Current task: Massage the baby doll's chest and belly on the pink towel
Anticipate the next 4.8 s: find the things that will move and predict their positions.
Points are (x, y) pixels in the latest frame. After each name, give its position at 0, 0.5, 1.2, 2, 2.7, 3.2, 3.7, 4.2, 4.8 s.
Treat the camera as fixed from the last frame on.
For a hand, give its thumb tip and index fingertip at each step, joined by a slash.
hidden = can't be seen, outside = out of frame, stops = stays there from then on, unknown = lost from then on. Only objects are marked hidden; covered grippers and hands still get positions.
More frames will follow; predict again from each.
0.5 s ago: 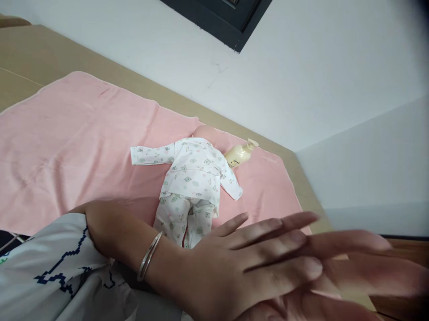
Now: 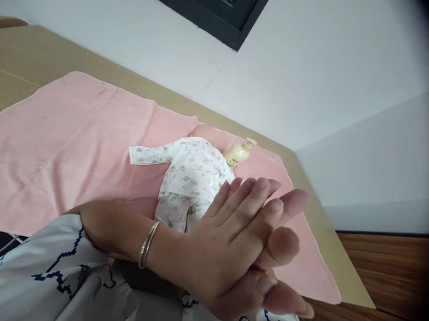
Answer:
left hand: (272, 288)/(285, 210) (249, 200)/(251, 149) (211, 155)/(217, 135) (196, 148)/(199, 145) (196, 154)/(201, 148) (198, 156)/(201, 149) (198, 155)/(198, 147) (195, 151)/(194, 151) (196, 154)/(193, 154)

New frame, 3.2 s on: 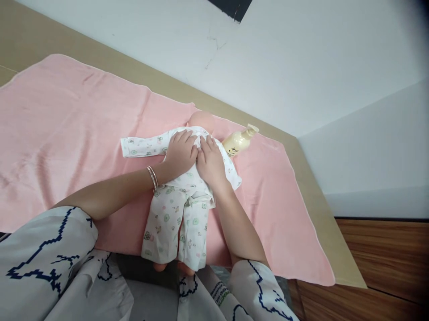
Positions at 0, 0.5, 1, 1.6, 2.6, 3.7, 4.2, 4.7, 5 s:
left hand: (193, 146)/(197, 139) (194, 145)/(194, 136) (191, 141)/(189, 141) (192, 144)/(189, 144) (196, 146)/(193, 141) (195, 147)/(191, 136) (192, 155)/(193, 147) (194, 150)/(195, 138) (197, 156)/(198, 143)
right hand: (200, 150)/(200, 137) (199, 154)/(198, 143) (198, 155)/(199, 144) (197, 155)/(196, 151) (204, 152)/(201, 155) (201, 155)/(199, 155) (205, 150)/(202, 143) stops

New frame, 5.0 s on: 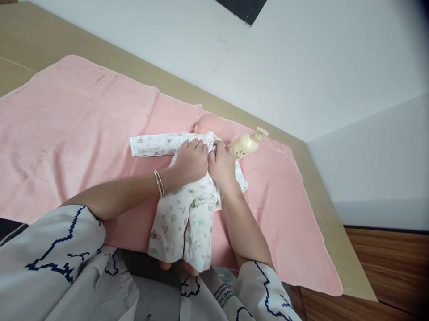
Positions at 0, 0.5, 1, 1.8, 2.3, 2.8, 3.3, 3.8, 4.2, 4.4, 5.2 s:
left hand: (205, 157)/(206, 144) (201, 145)/(199, 140) (203, 155)/(201, 147) (204, 149)/(200, 136) (198, 140)/(195, 141) (201, 149)/(199, 154) (199, 154)/(199, 160) (199, 146)/(199, 143) (201, 146)/(199, 137) stops
right hand: (213, 150)/(211, 143) (210, 153)/(207, 152) (212, 150)/(211, 141) (210, 149)/(211, 138) (207, 155)/(207, 144) (208, 152)/(208, 139) (207, 151)/(206, 139) (208, 152)/(206, 146) (211, 150)/(211, 137) (206, 149)/(206, 137) (206, 149)/(206, 136)

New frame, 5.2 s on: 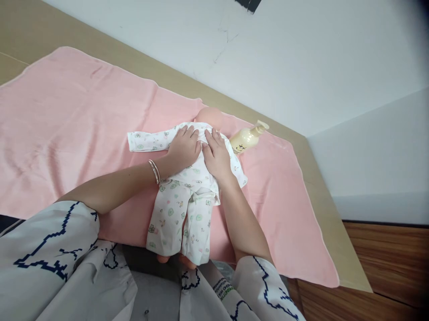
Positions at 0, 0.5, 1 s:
left hand: (198, 141)/(199, 132) (197, 139)/(198, 133) (244, 103)/(249, 108)
right hand: (204, 143)/(205, 131) (206, 143)/(207, 132) (254, 132)/(268, 113)

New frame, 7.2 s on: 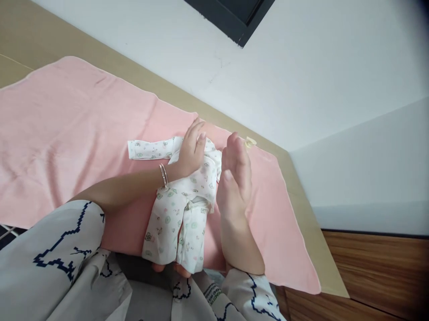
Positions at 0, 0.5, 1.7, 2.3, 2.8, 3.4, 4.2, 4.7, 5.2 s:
left hand: (205, 133)/(209, 121) (193, 131)/(198, 133) (197, 152)/(203, 149) (197, 159)/(200, 155) (201, 166)/(204, 153) (201, 163)/(202, 150) (199, 156)/(201, 149) (200, 161)/(199, 157) (198, 151)/(198, 142)
right hand: (223, 170)/(235, 137) (199, 152)/(196, 143) (204, 156)/(206, 147) (208, 153)/(207, 146) (208, 153)/(204, 147) (207, 153)/(203, 144) stops

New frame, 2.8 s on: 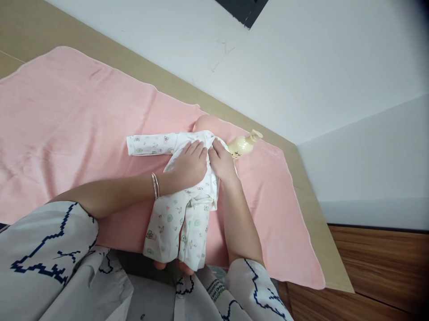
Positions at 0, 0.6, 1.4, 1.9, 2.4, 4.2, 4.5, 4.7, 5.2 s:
baby doll in white patterned pajamas: (190, 191) (191, 189) (190, 185) (190, 187) (190, 184) (187, 182) (190, 189) (184, 181) (187, 185)
left hand: (203, 162)/(206, 148) (203, 158)/(204, 144) (201, 152)/(203, 144) (202, 156)/(201, 153) (200, 146)/(200, 136) (195, 148)/(196, 137) (197, 160)/(199, 152) (191, 140)/(190, 139) (196, 156)/(195, 147)
right hand: (210, 148)/(206, 141) (209, 148)/(205, 139) (207, 149)/(207, 139) (208, 147)/(207, 138) (206, 146)/(207, 136) (202, 156)/(203, 144) (210, 151)/(204, 144) (195, 162)/(200, 145) (202, 157)/(205, 144)

